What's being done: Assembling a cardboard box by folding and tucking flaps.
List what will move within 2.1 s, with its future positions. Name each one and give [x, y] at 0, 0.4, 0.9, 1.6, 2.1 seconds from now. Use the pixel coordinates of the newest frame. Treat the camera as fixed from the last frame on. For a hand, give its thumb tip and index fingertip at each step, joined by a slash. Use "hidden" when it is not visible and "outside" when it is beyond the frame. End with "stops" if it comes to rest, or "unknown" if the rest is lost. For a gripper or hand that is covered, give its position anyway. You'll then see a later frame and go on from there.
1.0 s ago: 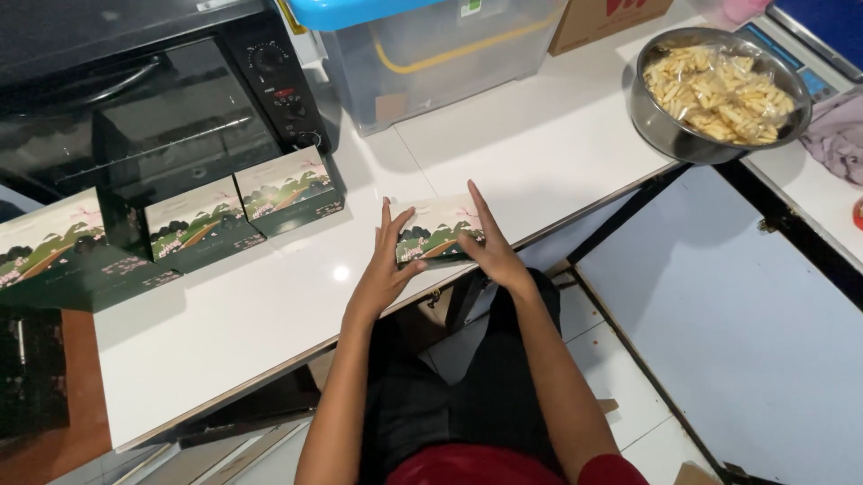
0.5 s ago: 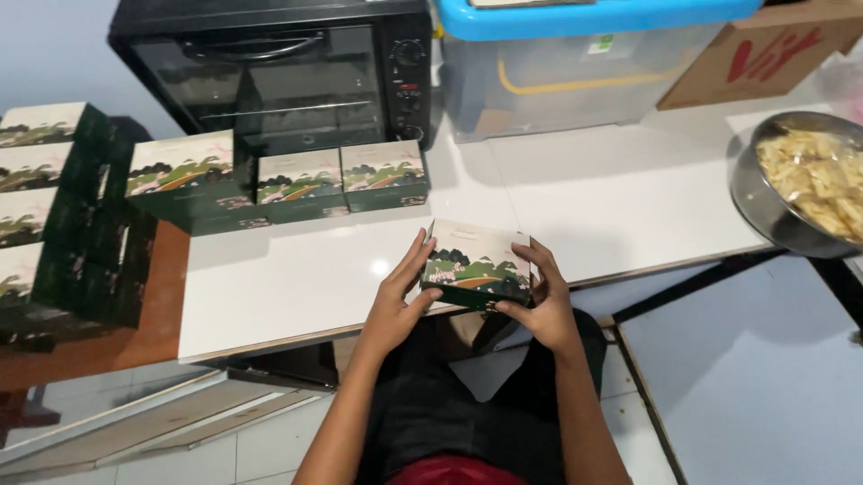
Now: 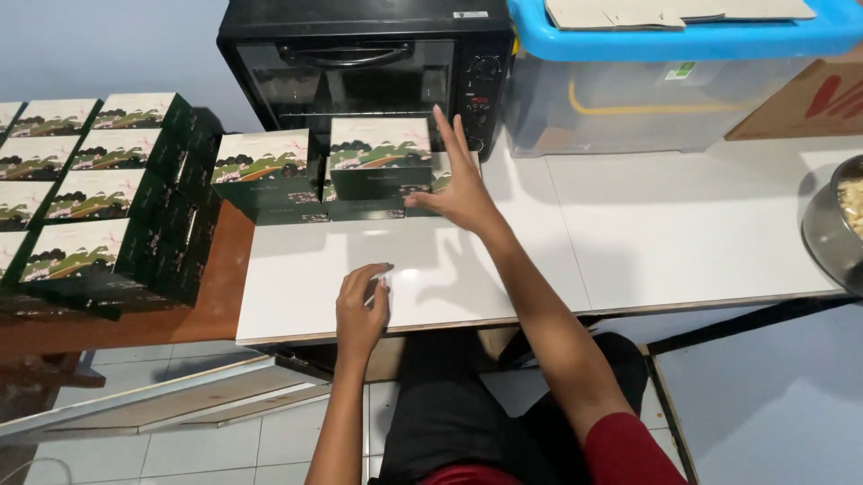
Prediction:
green and cream printed cardboard box: [380, 158] [355, 159] stops
right hand: [395, 207]/[437, 109] [399, 207]/[415, 150] [390, 183]/[390, 156] [623, 103]/[629, 84] [559, 5]/[557, 9]

